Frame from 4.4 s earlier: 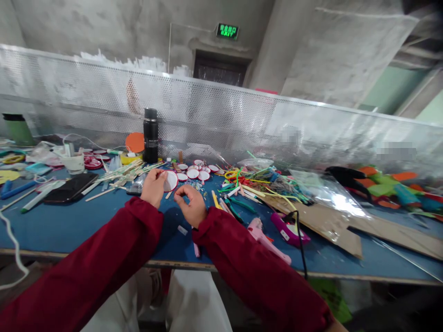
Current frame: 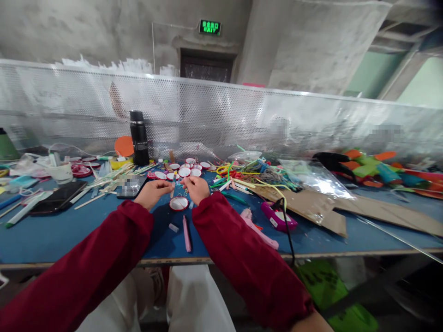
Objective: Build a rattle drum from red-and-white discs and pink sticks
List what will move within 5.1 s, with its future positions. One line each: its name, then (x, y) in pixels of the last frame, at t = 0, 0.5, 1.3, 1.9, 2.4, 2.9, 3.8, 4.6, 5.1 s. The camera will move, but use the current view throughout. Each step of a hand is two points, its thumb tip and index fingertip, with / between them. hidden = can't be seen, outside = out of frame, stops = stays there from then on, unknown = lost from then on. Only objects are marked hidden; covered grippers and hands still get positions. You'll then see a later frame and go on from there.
small flat wooden stick: (172, 191) (174, 182) (169, 187) (182, 185) (205, 196) (208, 202) stops
pink hot glue gun: (256, 229) (256, 229) (244, 223) (251, 214) (240, 223) (237, 231) (236, 231) (237, 234) (237, 234)
left hand: (176, 187)/(173, 189) (173, 182)/(173, 184) (168, 178)/(164, 174) (177, 171)/(173, 168) (200, 179)/(197, 181) (205, 185)/(203, 185) stops
right hand: (184, 178)/(180, 184) (174, 191)/(175, 195) (243, 215)/(247, 215) (258, 224)/(257, 218) (247, 230)/(228, 229) (244, 239)/(230, 235) (242, 239)/(231, 240) (243, 244)/(234, 245) (244, 246)/(235, 245)

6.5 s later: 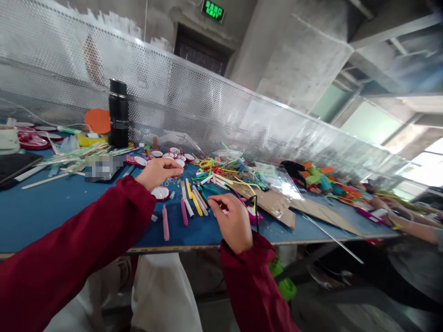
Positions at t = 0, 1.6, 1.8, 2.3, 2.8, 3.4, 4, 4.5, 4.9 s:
red-rimmed white disc: (160, 193) (161, 179) (165, 179) (168, 182) (167, 183) (167, 184) (170, 183) stops
small flat wooden stick: (183, 188) (180, 166) (182, 164) (179, 165) stops
left hand: (185, 171)/(182, 171) (158, 176)/(160, 177) (161, 175)/(161, 176) (171, 176)/(167, 174) unknown
right hand: (211, 199)/(208, 199) (185, 158)/(183, 163) (187, 158)/(185, 162) (183, 159)/(182, 163) (182, 160)/(181, 164) (183, 159)/(181, 163) (181, 160)/(180, 164) (178, 161)/(177, 164) (177, 161)/(176, 164)

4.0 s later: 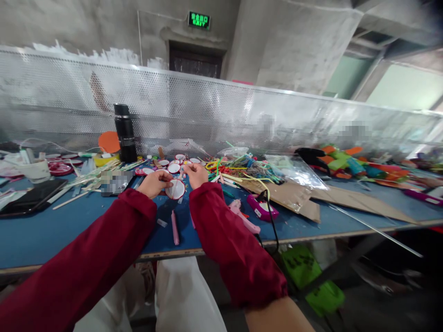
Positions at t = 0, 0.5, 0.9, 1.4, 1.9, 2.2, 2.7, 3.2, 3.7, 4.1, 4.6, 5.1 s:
red-rimmed white disc: (175, 189) (176, 188) (175, 188) (175, 188) (175, 188) (175, 188) (174, 188) (174, 189) (173, 188) (173, 186) (169, 180) (169, 180)
small flat wooden stick: (182, 172) (180, 172) (180, 172) (179, 172) (179, 172) (179, 172) (178, 173) (177, 173) (177, 174) (177, 170) (168, 177) (168, 178)
left hand: (177, 186)/(171, 179) (178, 183)/(170, 179) (178, 184)/(170, 179) (179, 183)/(170, 179) (178, 183)/(170, 179) (178, 183)/(170, 179) (177, 183)/(169, 179) (174, 183)/(173, 180) (172, 183)/(173, 182) (172, 181)/(173, 180) (166, 176)/(169, 173) (166, 176)/(169, 173)
right hand: (184, 166)/(184, 170) (181, 167)/(181, 170) (180, 167)/(180, 171) (180, 167)/(180, 171) (180, 167)/(179, 171) (179, 167)/(179, 171) (179, 168)/(179, 172) (178, 168)/(178, 171) (177, 168)/(177, 172) (182, 164)/(178, 170) (177, 171)/(176, 175) (176, 173)/(175, 174)

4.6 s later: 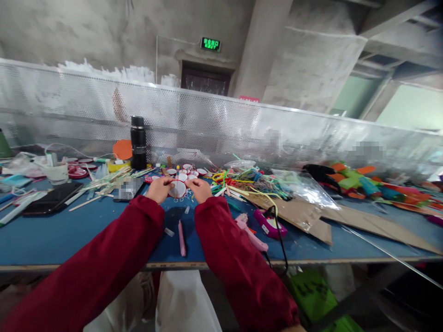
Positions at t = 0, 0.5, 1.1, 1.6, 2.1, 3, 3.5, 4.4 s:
red-rimmed white disc: (177, 189) (177, 190) (180, 196) (179, 197) (180, 198) (178, 197) (178, 193) (179, 190)
small flat wooden stick: (176, 186) (177, 188) (180, 195) (180, 196) (180, 197) (179, 195) (179, 191) hidden
left hand: (174, 185)/(177, 183) (175, 185)/(177, 183) (181, 191)/(181, 191) (180, 192)/(180, 192) (180, 192)/(180, 192) (178, 192)/(178, 193) (179, 187)/(179, 184) (178, 186)/(179, 185)

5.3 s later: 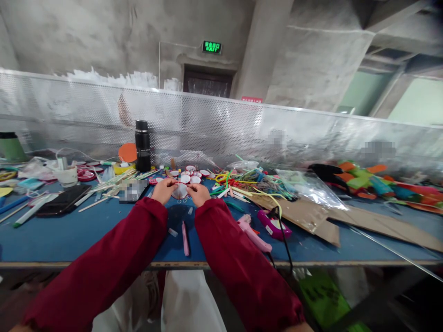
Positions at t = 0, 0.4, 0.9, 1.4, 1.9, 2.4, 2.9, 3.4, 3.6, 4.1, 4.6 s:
red-rimmed white disc: (180, 191) (180, 191) (180, 191) (179, 192) (179, 192) (179, 193) (178, 195) (179, 194) (178, 192) (175, 203) (175, 204)
left hand: (179, 185)/(179, 184) (179, 186)/(180, 184) (179, 186)/(180, 184) (179, 188)/(180, 185) (180, 182)/(180, 185) (180, 182)/(179, 187) (181, 184)/(177, 190) (182, 184)/(180, 187) (181, 183)/(179, 186) (179, 191)/(177, 194) (179, 185)/(179, 185)

